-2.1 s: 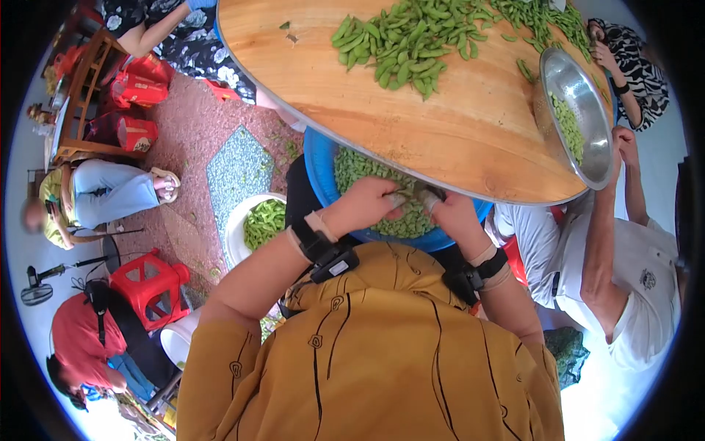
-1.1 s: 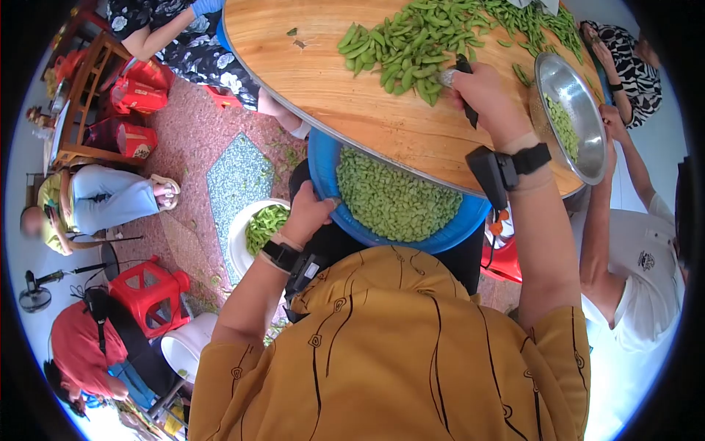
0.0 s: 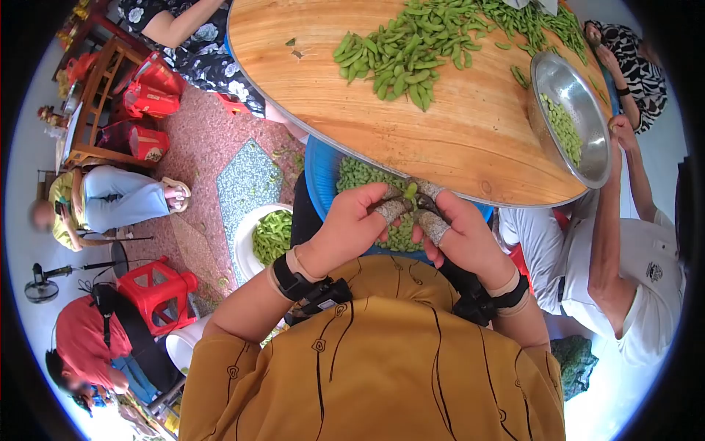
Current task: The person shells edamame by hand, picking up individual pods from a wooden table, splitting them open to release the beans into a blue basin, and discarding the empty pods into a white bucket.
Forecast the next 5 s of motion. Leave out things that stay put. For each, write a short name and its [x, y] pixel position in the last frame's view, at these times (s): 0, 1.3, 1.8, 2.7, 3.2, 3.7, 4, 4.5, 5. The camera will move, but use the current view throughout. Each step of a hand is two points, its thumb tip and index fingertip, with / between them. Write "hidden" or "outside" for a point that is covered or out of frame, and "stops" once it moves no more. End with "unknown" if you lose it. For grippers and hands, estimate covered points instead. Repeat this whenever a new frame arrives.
small black-handled knife: [434, 212] [426, 214] [418, 232] [410, 214] [417, 206] [414, 226] [414, 230] [416, 218] [415, 220]
green edamame pod: [411, 193] [399, 200] [400, 237] [394, 227] [395, 215] [382, 237] [384, 232] [390, 233] [374, 243]
left hand: [398, 206]/[405, 208] [384, 219]/[395, 221] [387, 246]/[394, 242] [373, 235]/[382, 239] [382, 223]/[384, 230] [375, 231]/[383, 243] [378, 231]/[377, 223] [380, 215]/[381, 222] [371, 222]/[371, 236]
right hand: [432, 225]/[412, 205] [413, 216]/[403, 214] [413, 243]/[421, 233] [396, 227]/[405, 224] [402, 214]/[399, 213] [395, 222]/[393, 228] [396, 225]/[395, 230] [404, 224]/[410, 216] [403, 230]/[417, 223]

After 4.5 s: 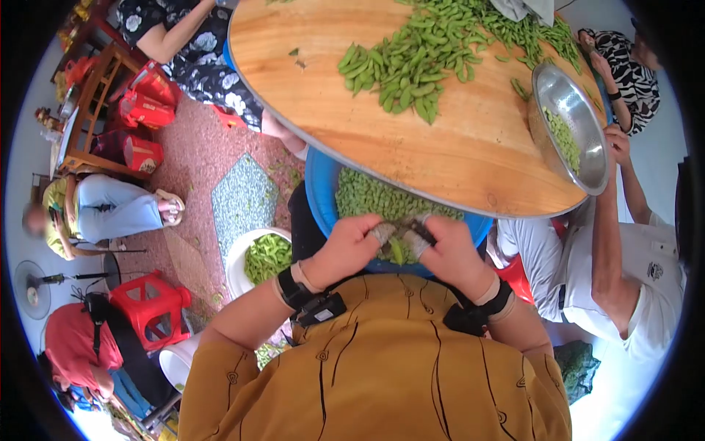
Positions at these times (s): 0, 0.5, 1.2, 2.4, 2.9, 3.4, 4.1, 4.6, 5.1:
small black-handled knife: [423, 233] [421, 235] [442, 93] [439, 247] [418, 250] [414, 220] [406, 227] [410, 226] [441, 210]
green edamame pod: [397, 249] [380, 259] hidden hidden hidden hidden hidden hidden hidden
green edamame pod: hidden hidden hidden [400, 215] [388, 217] [384, 218] [386, 243] [388, 241] [308, 242]
left hand: [386, 230]/[386, 238] [378, 238]/[377, 252] [370, 178]/[376, 161] [383, 239]/[388, 233] [360, 239]/[367, 225] [373, 225]/[377, 237] [372, 253]/[380, 258] [371, 241]/[377, 246] [314, 250]/[303, 245]
right hand: [411, 240]/[417, 231] [409, 245]/[422, 238] [437, 96]/[445, 92] [424, 236]/[401, 222] [408, 231]/[388, 223] [405, 233]/[398, 223] [405, 240]/[408, 224] [399, 242]/[405, 236] [430, 220]/[432, 207]

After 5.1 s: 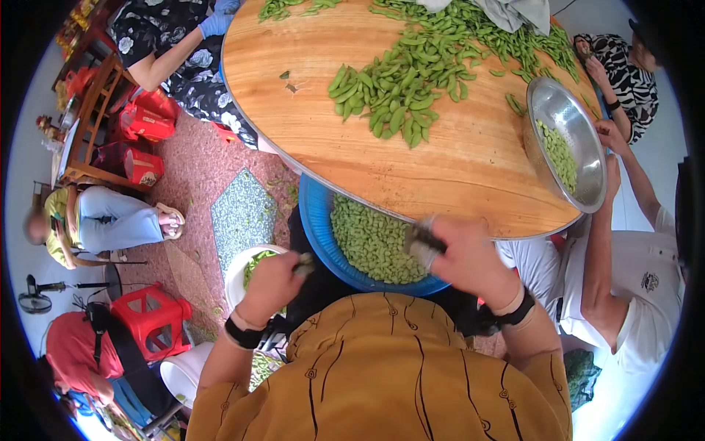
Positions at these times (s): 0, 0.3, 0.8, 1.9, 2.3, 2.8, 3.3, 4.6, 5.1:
small black-handled knife: [428, 239] [434, 118] [462, 194] [420, 240] [421, 272] [407, 257] [406, 246] [443, 137] [446, 209]
green edamame pod: hidden [421, 122] [410, 201] [389, 227] [387, 243] [382, 250] [383, 252] hidden hidden
green edamame pod: hidden hidden [426, 135] [426, 135] [426, 135] [426, 135] [426, 135] [426, 133] [419, 205]
left hand: [308, 273]/[297, 268] [315, 281]/[302, 272] [376, 197]/[386, 184] [371, 249]/[374, 238] [381, 258]/[386, 253] [375, 255]/[372, 249] [368, 265]/[377, 265] [276, 276]/[275, 253] [396, 244]/[404, 230]
right hand: [417, 250]/[419, 236] [432, 128]/[439, 117] [444, 200]/[437, 179] [418, 246]/[402, 243] [411, 259]/[390, 249] [400, 264]/[388, 259] [401, 261]/[405, 246] [429, 147]/[441, 134] [422, 204]/[421, 204]

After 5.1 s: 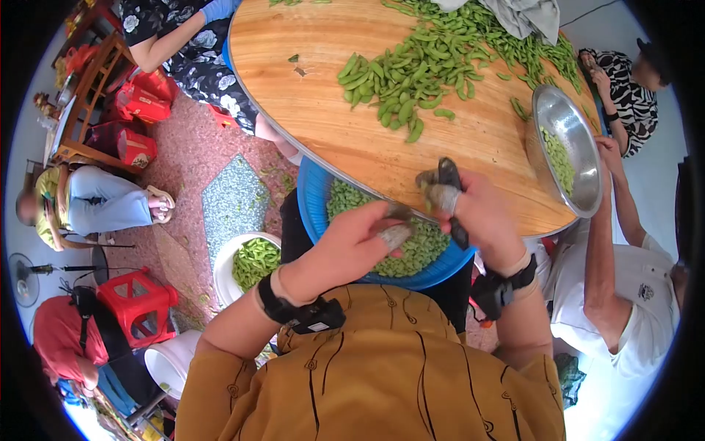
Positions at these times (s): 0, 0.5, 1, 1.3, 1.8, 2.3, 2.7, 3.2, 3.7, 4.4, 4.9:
small black-handled knife: [453, 201] [436, 229] [431, 229] [426, 225] [417, 244] [423, 239] [404, 251] [402, 246] [420, 255] [447, 190] [429, 233]
green edamame pod: [426, 195] [413, 206] [411, 205] [407, 215] [398, 230] [397, 240] [389, 254] [379, 244] [346, 251] hidden hidden
green edamame pod: [444, 114] [444, 114] [444, 114] [444, 114] [444, 114] [444, 114] [444, 114] [444, 114] [444, 114] [410, 189] [388, 214]
left hand: [403, 232]/[410, 219] [398, 228]/[410, 221] [384, 228]/[395, 215] [384, 235]/[389, 225] [384, 232]/[380, 224] [382, 254]/[389, 257] [365, 264]/[380, 258] [357, 248]/[362, 248] [349, 262]/[349, 258] [382, 223]/[395, 218] [372, 230]/[388, 227]
right hand: [430, 194]/[428, 195] [434, 245]/[421, 219] [429, 247]/[415, 208] [422, 237]/[408, 213] [418, 254]/[404, 243] [410, 248]/[414, 226] [402, 264]/[408, 248] [404, 255]/[405, 239] [410, 263]/[418, 251] [419, 202]/[430, 186] [421, 247]/[419, 220]

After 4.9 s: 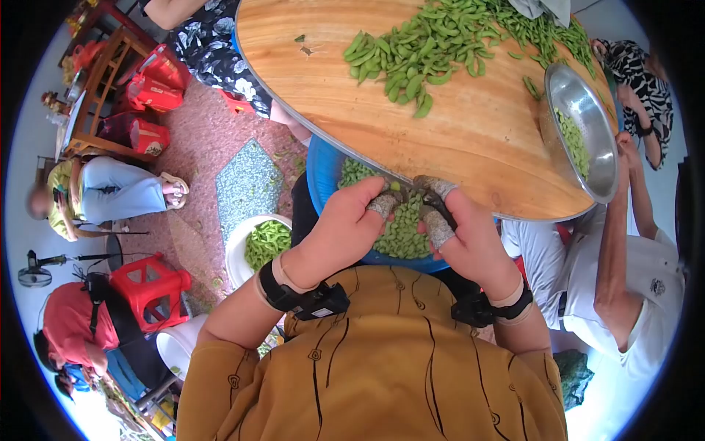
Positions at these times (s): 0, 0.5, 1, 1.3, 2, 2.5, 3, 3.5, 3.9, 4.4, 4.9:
small black-handled knife: [438, 208] [435, 217] [429, 241] [427, 243] [415, 241] [417, 221] [418, 222] [419, 216] [427, 213] [420, 223] [446, 96]
green edamame pod: [395, 187] [407, 208] [400, 219] [396, 210] [390, 214] [394, 233] [397, 232] [398, 228] [392, 224] [375, 234] hidden
left hand: [380, 204]/[396, 201] [385, 212]/[399, 207] [381, 228]/[380, 218] [383, 224]/[384, 215] [382, 202]/[389, 209] [390, 242]/[395, 246] [387, 238]/[394, 239] [381, 234]/[388, 238] [389, 220]/[392, 225] [379, 229]/[387, 237] [316, 231]/[309, 221]
right hand: [430, 223]/[428, 195] [427, 234]/[418, 208] [416, 229]/[405, 228] [414, 223]/[402, 226] [410, 241]/[398, 216] [409, 237]/[409, 229] [411, 238]/[417, 227] [411, 233]/[414, 222] [407, 228]/[408, 224] [401, 244]/[403, 235] [437, 106]/[453, 97]

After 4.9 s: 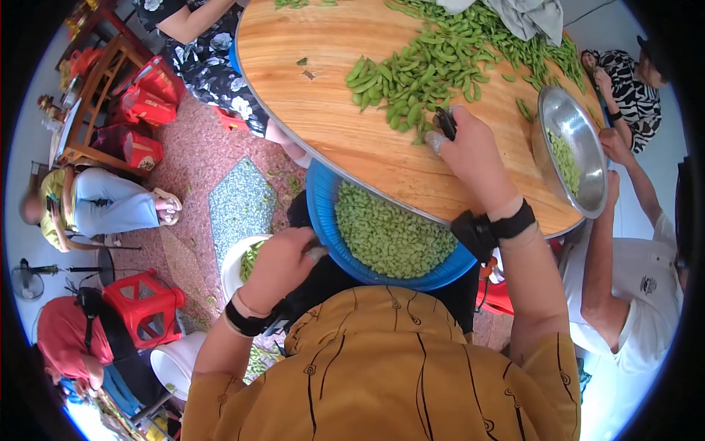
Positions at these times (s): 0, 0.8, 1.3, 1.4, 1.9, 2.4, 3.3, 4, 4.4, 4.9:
small black-handled knife: [446, 125] [441, 221] [442, 270] [440, 270] [424, 250] [419, 243] [445, 204] [466, 186] [446, 218] [445, 274]
green edamame pod: [422, 133] [415, 203] [415, 234] [411, 234] [405, 234] [401, 251] [307, 264] hidden hidden hidden
green edamame pod: hidden hidden hidden hidden hidden hidden hidden [422, 193] [421, 199] [415, 234]
left hand: [320, 255]/[312, 246] [391, 234]/[411, 215] [395, 253]/[401, 241] [401, 257]/[404, 248] [386, 254]/[394, 236] [381, 265]/[396, 262] [310, 277]/[303, 268] [403, 204]/[409, 184] [395, 224]/[409, 220] [399, 246]/[403, 250]
right hand: [437, 135]/[452, 125] [444, 241]/[428, 230] [432, 250]/[413, 236] [427, 252]/[410, 240] [425, 257]/[409, 248] [418, 256]/[423, 241] [426, 216]/[438, 207] [437, 176]/[442, 164] [448, 237]/[430, 213] [435, 251]/[416, 245]

